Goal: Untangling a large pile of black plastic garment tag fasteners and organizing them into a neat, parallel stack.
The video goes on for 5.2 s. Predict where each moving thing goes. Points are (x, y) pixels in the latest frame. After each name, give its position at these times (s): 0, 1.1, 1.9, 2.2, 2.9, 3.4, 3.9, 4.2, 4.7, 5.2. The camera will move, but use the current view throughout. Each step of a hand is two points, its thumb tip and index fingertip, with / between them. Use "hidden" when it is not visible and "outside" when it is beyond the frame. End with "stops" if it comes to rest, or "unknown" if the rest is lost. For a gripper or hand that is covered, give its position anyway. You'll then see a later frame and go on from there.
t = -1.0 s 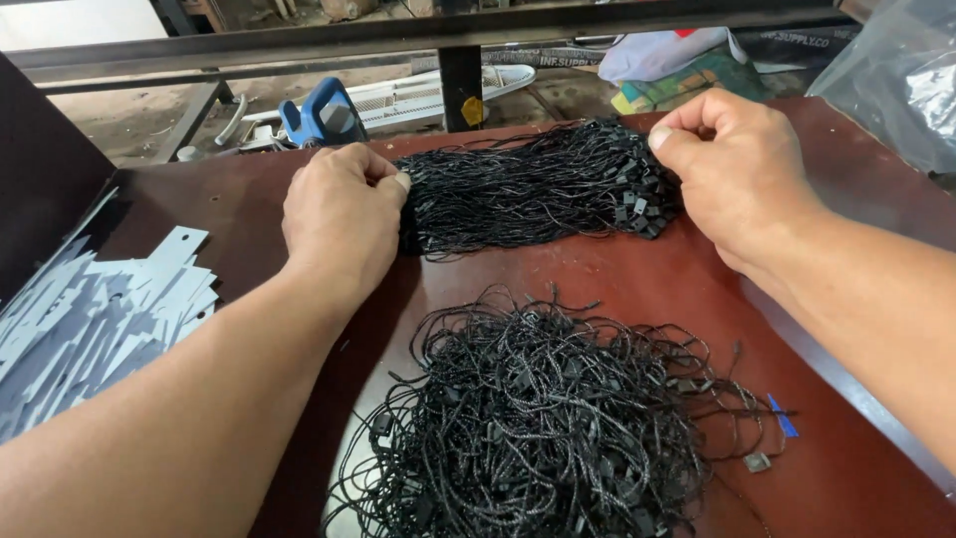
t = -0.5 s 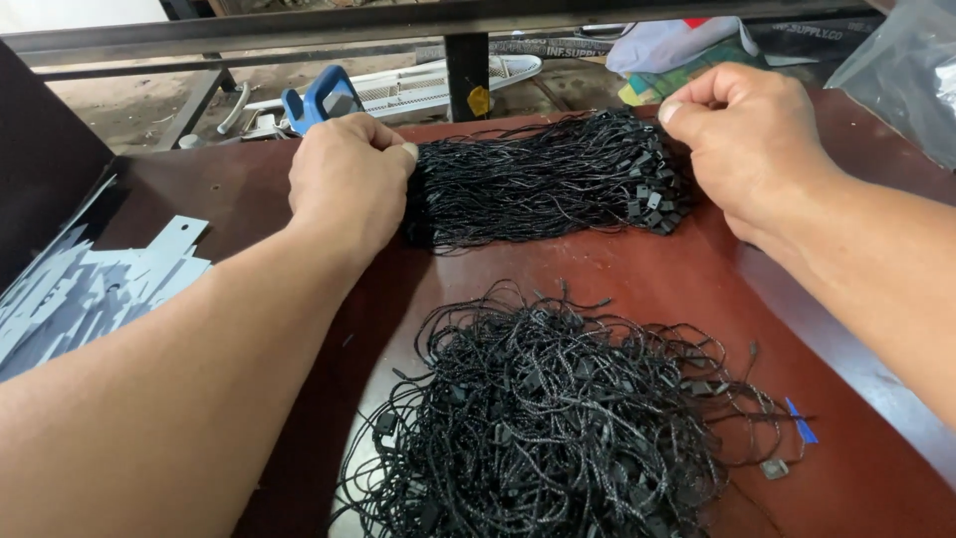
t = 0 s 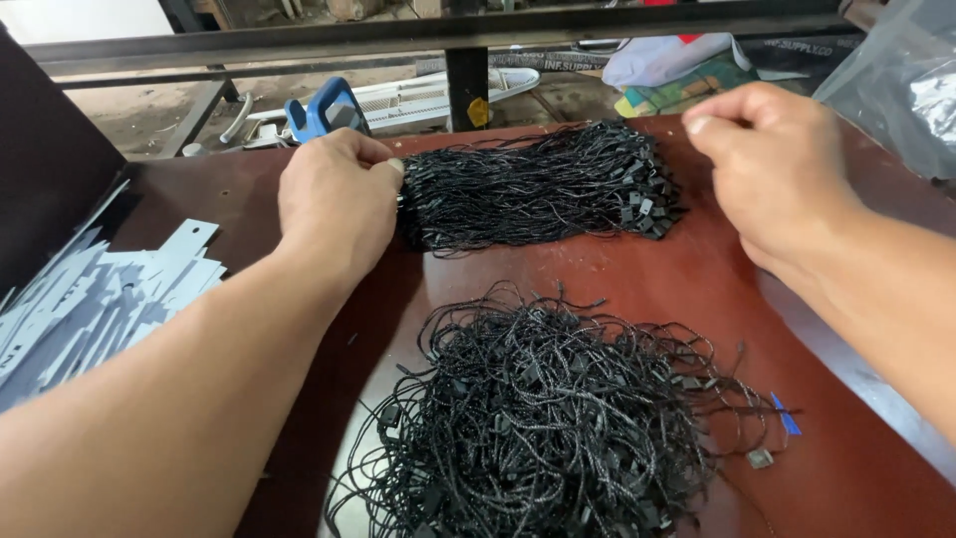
tangled pile of black tag fasteners: (541, 418) (578, 432) (584, 453) (573, 452) (573, 471) (585, 468) (581, 455) (584, 469) (556, 452) (558, 473)
black string tag fastener: hidden hidden hidden hidden (588, 309) (604, 302) (598, 305) (620, 259) (596, 287) (599, 268)
left hand: (385, 168)/(397, 170) (474, 359)/(497, 349) (570, 316)/(543, 314) (543, 312)/(575, 262) (573, 298)/(571, 295) (565, 316)/(581, 301) (499, 361)/(540, 349) (645, 301)/(642, 347) (474, 322)/(492, 329) (564, 290)/(607, 250)
right hand: (698, 128)/(688, 121) (658, 340)/(639, 335) (669, 319)/(660, 314) (692, 308)/(677, 301) (598, 311)/(585, 296) (624, 298)/(622, 304) (660, 262)/(664, 288) (638, 200)/(652, 226) (710, 265)/(691, 262) (618, 344)/(564, 278)

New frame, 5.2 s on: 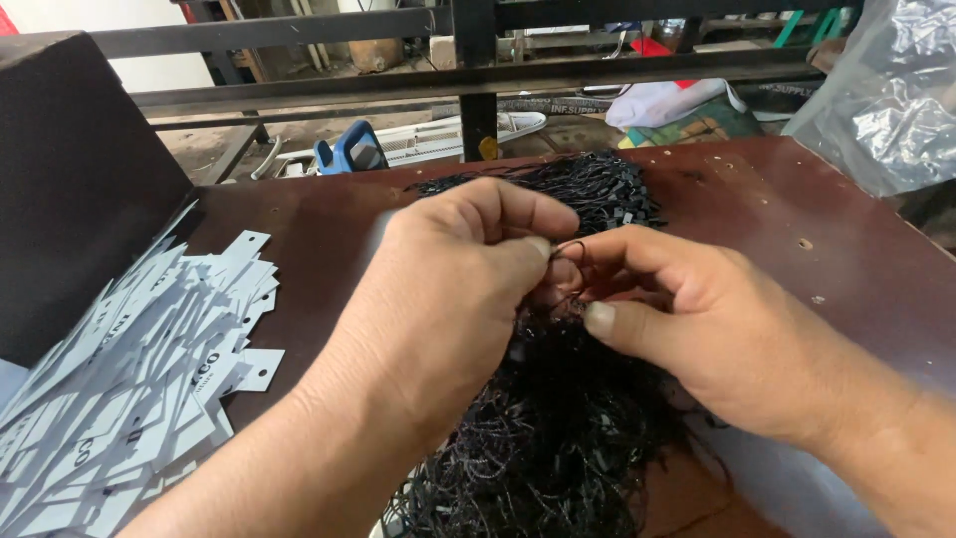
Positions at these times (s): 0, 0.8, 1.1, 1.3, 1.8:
black string tag fastener: (572, 251) (573, 243) (626, 230) hidden hidden
left hand: (541, 258)/(573, 232) (466, 270)/(487, 228) (514, 362)/(484, 374) (537, 283)/(547, 262) (509, 288)/(509, 250)
right hand: (591, 315)/(551, 268) (703, 204)/(682, 210) (709, 182)/(688, 186) (653, 256)/(625, 252) (636, 272)/(632, 291)

